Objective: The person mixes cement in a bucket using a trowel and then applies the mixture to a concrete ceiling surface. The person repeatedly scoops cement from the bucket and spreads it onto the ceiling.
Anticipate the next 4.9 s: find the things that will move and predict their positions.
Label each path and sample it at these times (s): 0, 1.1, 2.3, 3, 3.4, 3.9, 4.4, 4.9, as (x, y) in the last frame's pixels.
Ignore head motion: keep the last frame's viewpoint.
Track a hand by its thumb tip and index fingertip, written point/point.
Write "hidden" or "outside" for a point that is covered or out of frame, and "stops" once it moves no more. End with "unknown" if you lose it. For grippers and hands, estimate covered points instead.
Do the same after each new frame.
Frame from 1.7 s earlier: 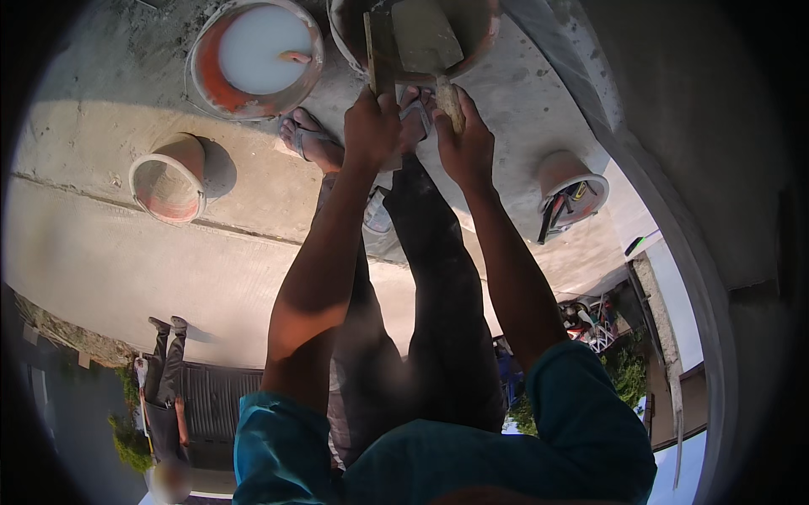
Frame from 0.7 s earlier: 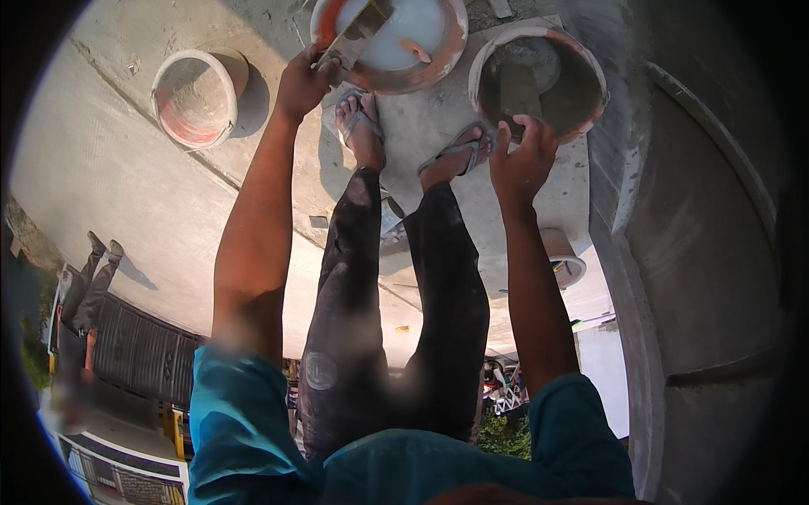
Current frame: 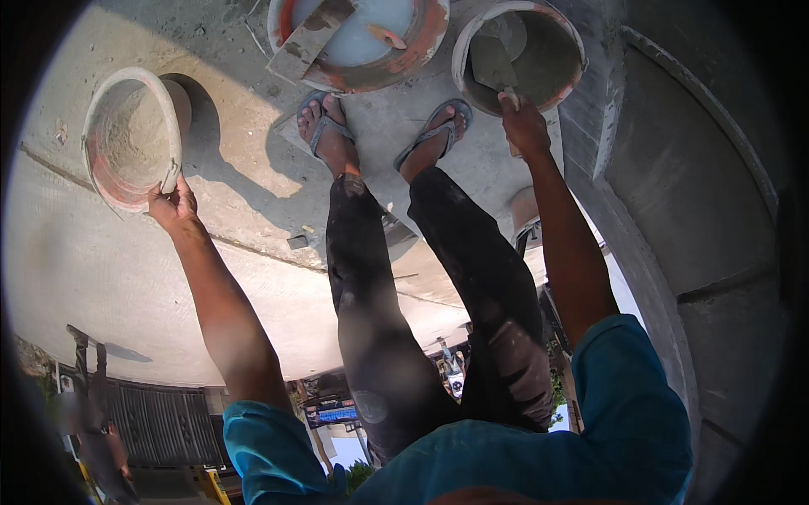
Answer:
wooden-handled trowel: (501, 78) (572, 147) (521, 150) (516, 92) (546, 164) (494, 149) (568, 143) (556, 117)
pale bucket of dry cement powder: (135, 136) (571, 183) (541, 180) (489, 175) (545, 195) (548, 208) (482, 185) (212, 173)
left hand: (159, 184)/(163, 170) (523, 219)/(510, 189) (477, 210)/(464, 192) (421, 224)/(399, 205) (468, 207)/(456, 189) (466, 213)/(460, 189) (390, 244)/(374, 226) (227, 206)/(227, 187)
right hand: (500, 101)/(521, 101) (573, 189)/(574, 166) (548, 183)/(539, 160) (527, 103)/(527, 101) (559, 197)/(564, 178) (509, 173)/(503, 153) (576, 172)/(571, 154) (539, 64)/(537, 59)

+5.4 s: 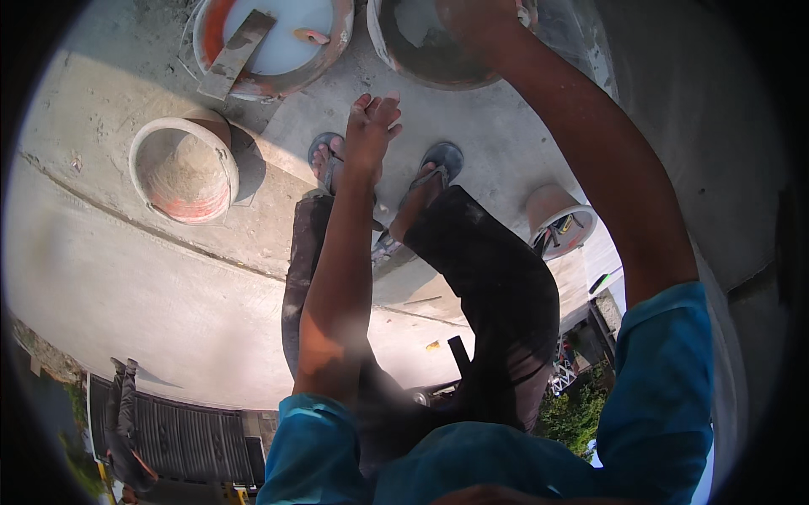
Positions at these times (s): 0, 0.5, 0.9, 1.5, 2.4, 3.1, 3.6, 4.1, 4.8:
wooden-handled trowel: (505, 51) (486, 34) (472, 44) (462, 36) (451, 18) (468, 57) (463, 46) (342, 31) (121, 43)
orange mixing bucket of wet cement: (449, 32) (454, 40) (457, 37) (459, 35) (460, 27) (463, 41) (441, 25) (223, 102) (105, 106)
wooden-handled paintbrush: (308, 35) (308, 35) (308, 35) (308, 35) (308, 35) (308, 35) (308, 35) (307, 26) (304, 14)
left hand: (376, 94)/(366, 98) (420, 60)/(401, 40) (421, 52)/(409, 34) (422, 36)/(409, 29) (429, 24)/(415, 16) (433, 43)/(417, 32) (394, 50)/(387, 41) (169, 221)/(151, 195) (112, 144)/(107, 147)
right hand: (464, 16)/(468, 13) (488, 74)/(495, 52) (475, 67)/(472, 57) (469, 75)/(469, 60) (476, 45)/(471, 28) (475, 74)/(476, 61) (484, 84)/(483, 65) outside (345, 1)/outside

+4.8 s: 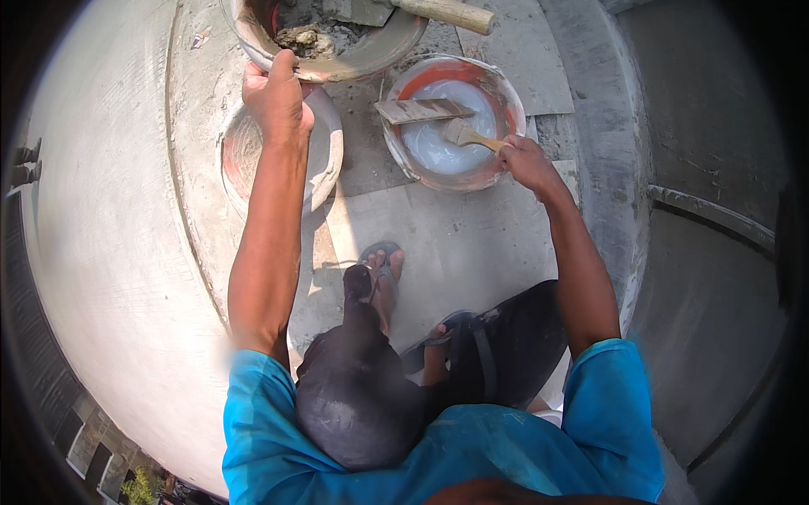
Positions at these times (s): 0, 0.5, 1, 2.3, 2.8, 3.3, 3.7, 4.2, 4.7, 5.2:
wooden-handled trowel: (394, 5) (402, 21) (470, 37) (430, 21) (444, 22) (530, 48) (614, 239) (563, 257) (535, 282) (569, 243)
orange mixing bucket of wet cement: (329, 20) (344, 33) (349, 42) (371, 37) (368, 36) (424, 30) (599, 209) (551, 251) (552, 258) (556, 256)
wooden-handled paintbrush: (471, 136) (377, 21) (477, 151) (475, 151) (437, 37) (474, 151) stops
left hand: (290, 51)/(280, 47) (311, 62)/(301, 58) (319, 57)/(307, 52) (337, 58)/(324, 53) (337, 56)/(324, 53) (352, 37)/(334, 21) (547, 224)/(545, 195) (510, 258)/(519, 227) (525, 257)/(526, 238) (530, 249)/(528, 237)
right hand: (504, 150)/(501, 149) (403, 57)/(416, 58) (509, 164)/(516, 169) (522, 160)/(519, 175) (473, 75)/(478, 82) (645, 138)/(607, 128) (605, 288)/(619, 260) (550, 289)/(558, 272) (542, 285)/(531, 290) (550, 279)/(555, 264)

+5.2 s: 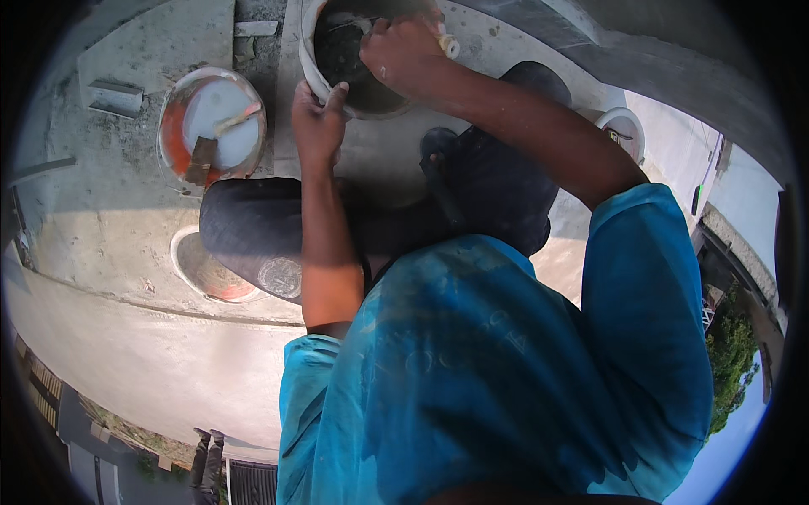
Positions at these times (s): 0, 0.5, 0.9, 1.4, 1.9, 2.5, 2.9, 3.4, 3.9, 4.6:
wooden-handled trowel: (364, 27) (378, 34) (391, 42) (414, 87) (386, 43) (394, 30) (399, 22) (400, 67) (389, 92) (394, 61)
orange mixing bucket of wet cement: (372, 48) (382, 50) (385, 44) (388, 55) (371, 47) (382, 51) (386, 48) (394, 55) (389, 54) (385, 48)
left hand: (345, 84)/(334, 79) (344, 82)/(332, 72) (348, 73)/(336, 61) (359, 77)/(345, 70) (345, 68)/(333, 62) (355, 69)/(343, 57) (367, 65)/(351, 54) (369, 76)/(349, 52) (358, 75)/(343, 65) (351, 69)/(339, 58)
right hand: (400, 62)/(388, 48) (401, 66)/(400, 54) (415, 74)/(415, 63) (409, 80)/(415, 96) (408, 73)/(402, 60) (401, 53)/(400, 46) (430, 66)/(416, 44) (424, 90)/(422, 81) (407, 81)/(411, 100) (418, 82)/(413, 75)

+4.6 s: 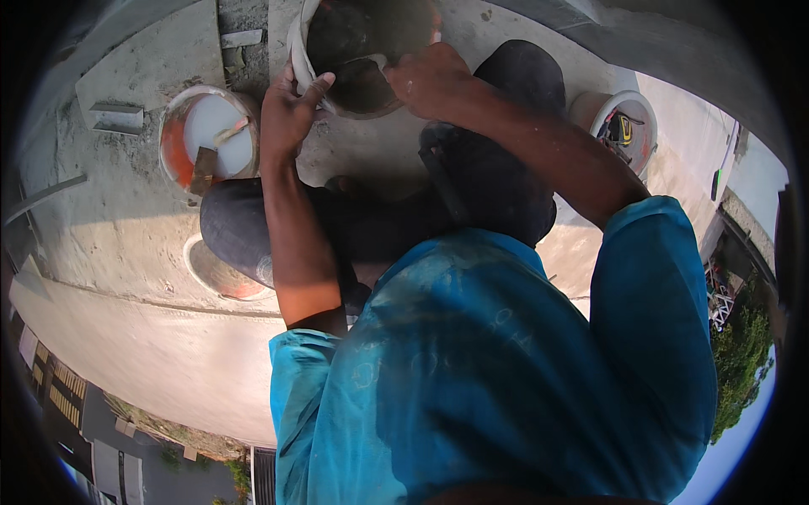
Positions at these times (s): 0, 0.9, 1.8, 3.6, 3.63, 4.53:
wooden-handled trowel: (378, 59) (421, 44) (384, 57) (386, 15) (369, 12) (405, 66)
left hand: (331, 74)/(321, 63) (348, 82)/(329, 54) (327, 72)/(320, 65) (325, 77)/(319, 66) (326, 78)/(320, 67) (341, 78)/(331, 61)
right hand: (405, 79)/(400, 72) (417, 65)/(425, 55) (412, 82)/(409, 74) (409, 76)/(407, 71) (398, 71)/(396, 67) (404, 84)/(412, 76)

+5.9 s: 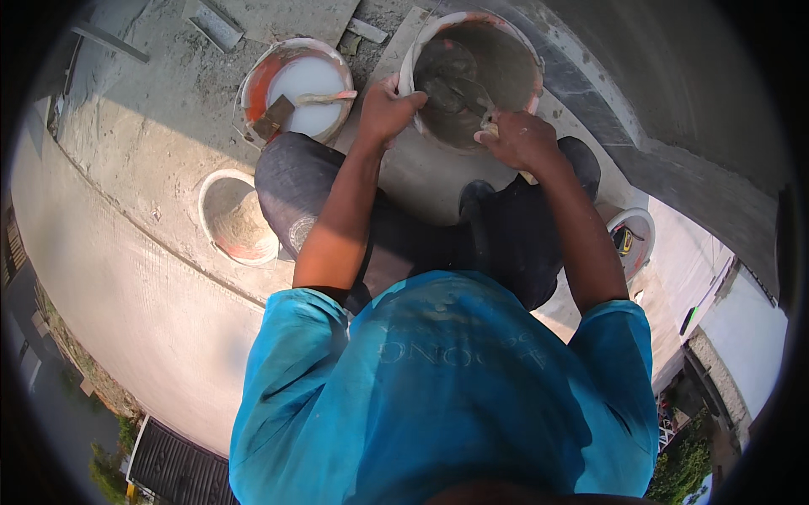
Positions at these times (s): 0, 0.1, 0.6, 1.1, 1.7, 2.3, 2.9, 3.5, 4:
wooden-handled trowel: (483, 109) (489, 98) (253, 47) (234, 161) (238, 143) (239, 129) (237, 139) (235, 122) (370, 75)
orange mixing bucket of wet cement: (473, 82) (468, 66) (207, 72) (203, 153) (205, 149) (213, 141) (202, 142) (195, 130) (310, 56)
wooden-handled paintbrush: (324, 97) (324, 97) (318, 100) (323, 80) (190, 141) (252, 57) (231, 59) (318, 77) hidden
left hand: (422, 96)/(423, 79) (413, 87)/(414, 68) (179, 108)/(173, 103) (175, 198)/(172, 191) (187, 192)/(185, 186) (186, 185)/(183, 186) (186, 190)/(185, 186) (187, 181)/(186, 178) (287, 132)/(276, 114)
right hand: (485, 137)/(498, 128) (501, 116)/(515, 109) (361, 95)/(356, 72) (335, 77)/(340, 70) (212, 131)/(212, 115) (285, 64)/(290, 50) (278, 63)/(279, 49) (332, 77)/(346, 70) (418, 121)/(416, 81)

